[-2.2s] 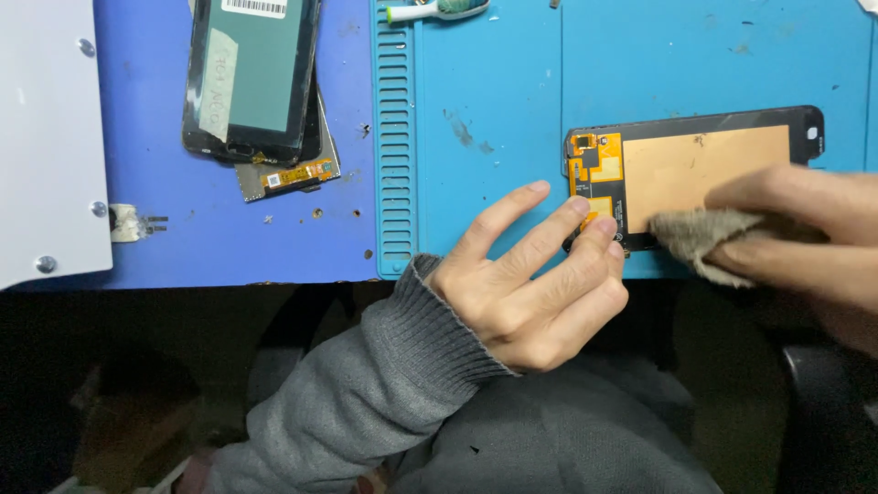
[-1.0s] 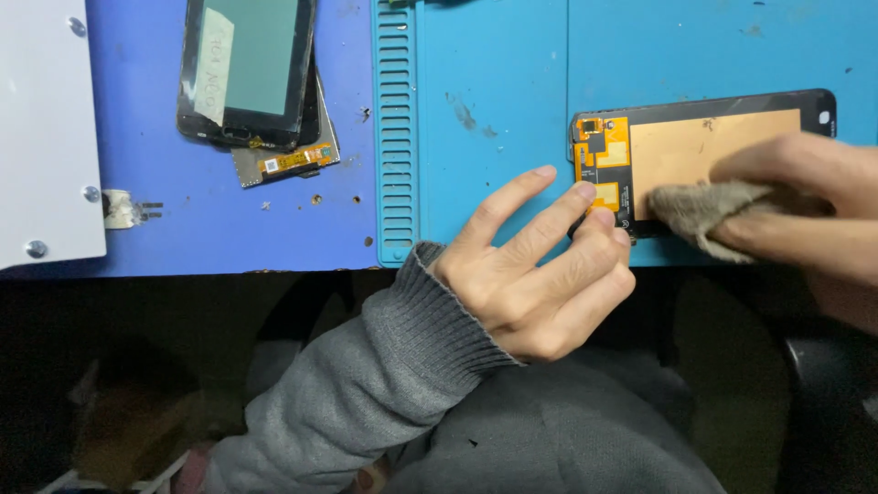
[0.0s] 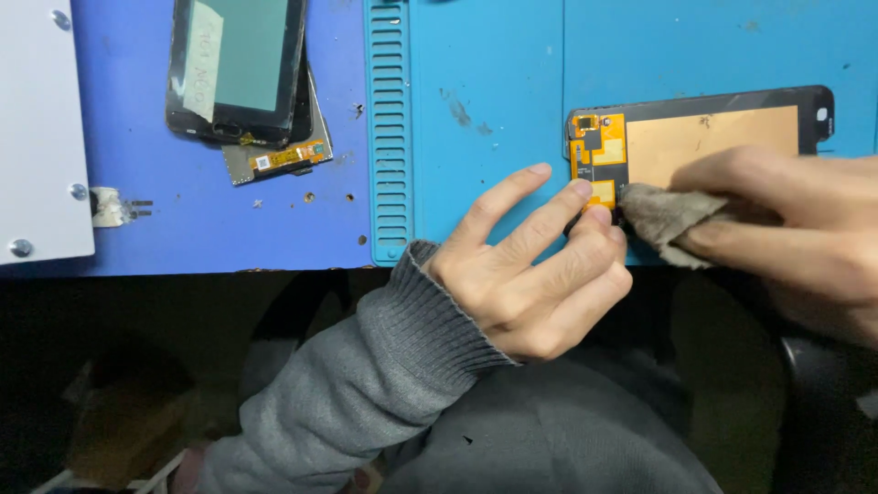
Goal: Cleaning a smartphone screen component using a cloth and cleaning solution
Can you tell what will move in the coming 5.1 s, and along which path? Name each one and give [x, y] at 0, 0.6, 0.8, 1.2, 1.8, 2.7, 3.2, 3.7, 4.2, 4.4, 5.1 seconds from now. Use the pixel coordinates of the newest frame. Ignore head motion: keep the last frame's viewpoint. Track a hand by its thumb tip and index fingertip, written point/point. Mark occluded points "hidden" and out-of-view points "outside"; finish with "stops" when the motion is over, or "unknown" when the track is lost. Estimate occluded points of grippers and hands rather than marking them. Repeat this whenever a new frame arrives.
crumpled grey cleaning cloth: [672, 220] [718, 243] [689, 239] [671, 232] [730, 236] [719, 239] [702, 237] [670, 242] [708, 229] [696, 231] [726, 195]
left hand: [618, 233]/[604, 258] [624, 233]/[604, 264] [623, 235]/[608, 262] [624, 240]/[613, 261] [627, 236]/[610, 264] [623, 239]/[609, 263] [625, 245]/[615, 262] [621, 242]/[610, 264] [624, 243]/[613, 268] [627, 246]/[612, 269] [647, 244]/[629, 265]
right hand: [713, 236]/[692, 216] [730, 249]/[711, 231] [722, 267]/[721, 252] [728, 254]/[688, 243] [746, 262]/[726, 220] [730, 259]/[711, 231] [754, 266]/[734, 218] [742, 275]/[712, 246] [736, 273]/[705, 247] [738, 266]/[706, 242] [763, 268]/[708, 220]

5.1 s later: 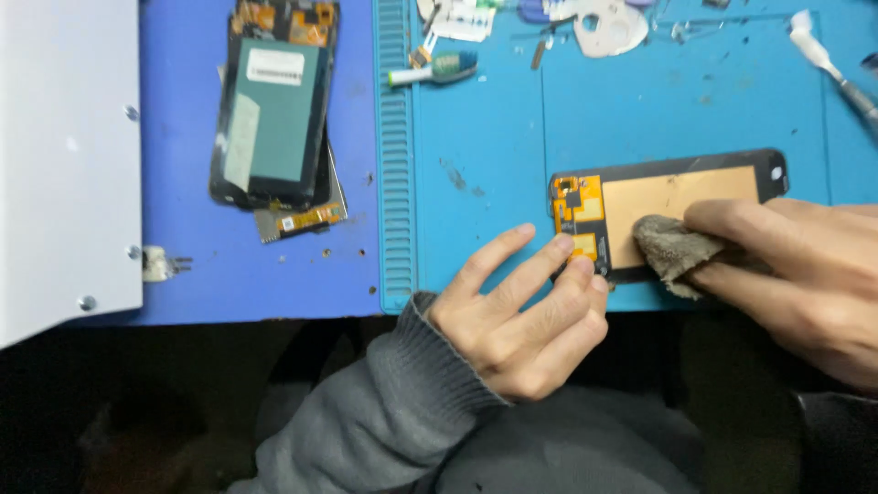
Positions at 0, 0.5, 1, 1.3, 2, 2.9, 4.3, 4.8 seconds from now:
crumpled grey cleaning cloth: [674, 248] [627, 268] [633, 251] [652, 228] [624, 266] [636, 277] [693, 284] [665, 306]
left hand: [600, 287]/[591, 306] [602, 294]/[599, 290] [605, 294]/[599, 291] [606, 287]/[596, 286] [609, 296]/[603, 301] [613, 322]/[608, 323] [591, 301]/[578, 324] [590, 302]/[578, 321]
right hand: [713, 308]/[664, 270] [676, 281]/[648, 257] [673, 278]/[666, 259] [697, 265]/[681, 238] [685, 282]/[665, 260] [690, 306]/[656, 272] [721, 345]/[689, 311] [723, 328]/[697, 282]

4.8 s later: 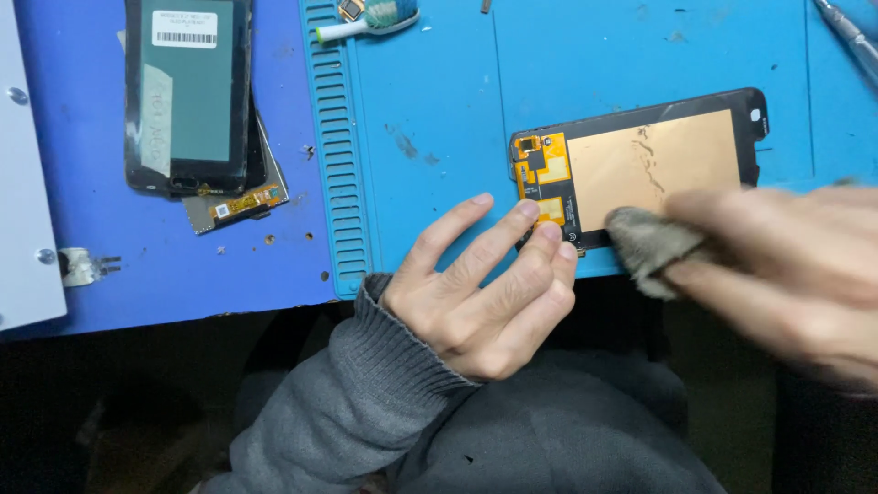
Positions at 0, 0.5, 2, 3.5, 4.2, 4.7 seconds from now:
crumpled grey cleaning cloth: [652, 246] [670, 249] [711, 252] [714, 250] [671, 241] [668, 248]
right hand: [713, 266]/[686, 217] [712, 282]/[676, 243] [739, 275]/[722, 212] [736, 279]/[709, 210] [708, 268]/[730, 257] [723, 273]/[706, 220]

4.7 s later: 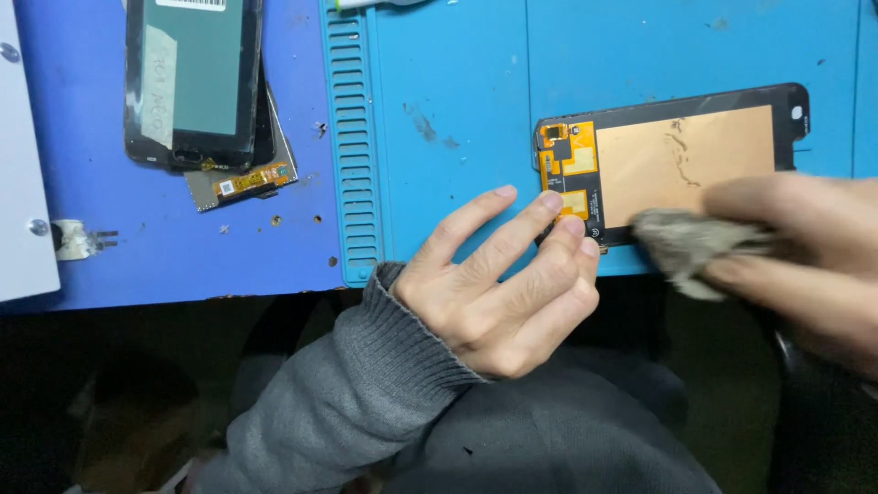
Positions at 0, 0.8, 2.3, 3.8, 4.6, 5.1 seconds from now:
crumpled grey cleaning cloth: [689, 246] [672, 244] [700, 196] [714, 147] [689, 235] [744, 149]
left hand: [594, 249]/[581, 272] [592, 250]/[578, 274] [589, 248]/[573, 281] [593, 260]/[575, 288] stops
right hand: [746, 275]/[732, 218] [733, 283]/[717, 237] [764, 231]/[710, 221] [734, 232]/[703, 202] [759, 258]/[713, 244] [777, 235]/[726, 213]

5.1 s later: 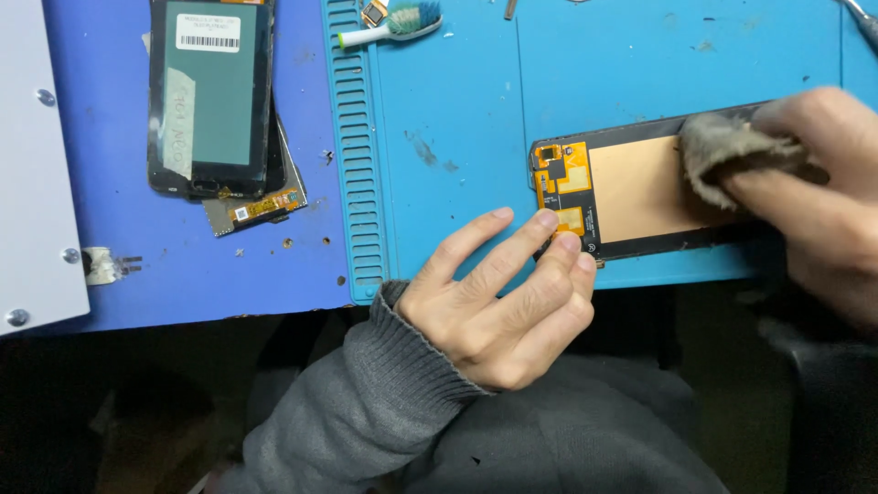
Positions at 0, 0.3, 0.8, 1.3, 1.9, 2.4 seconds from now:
crumpled grey cleaning cloth: [723, 152] [680, 207] [678, 206] [709, 144] [703, 151] [657, 362]
left hand: [587, 265]/[570, 290] [584, 266]/[571, 291] [587, 268]/[578, 283] [585, 268]/[579, 281] [588, 268]/[581, 281] [590, 342]/[584, 321]
right hand: [761, 232]/[712, 213] [756, 237]/[691, 206] [759, 234]/[689, 204] [757, 214]/[697, 189] [774, 181]/[710, 176] [668, 395]/[646, 374]

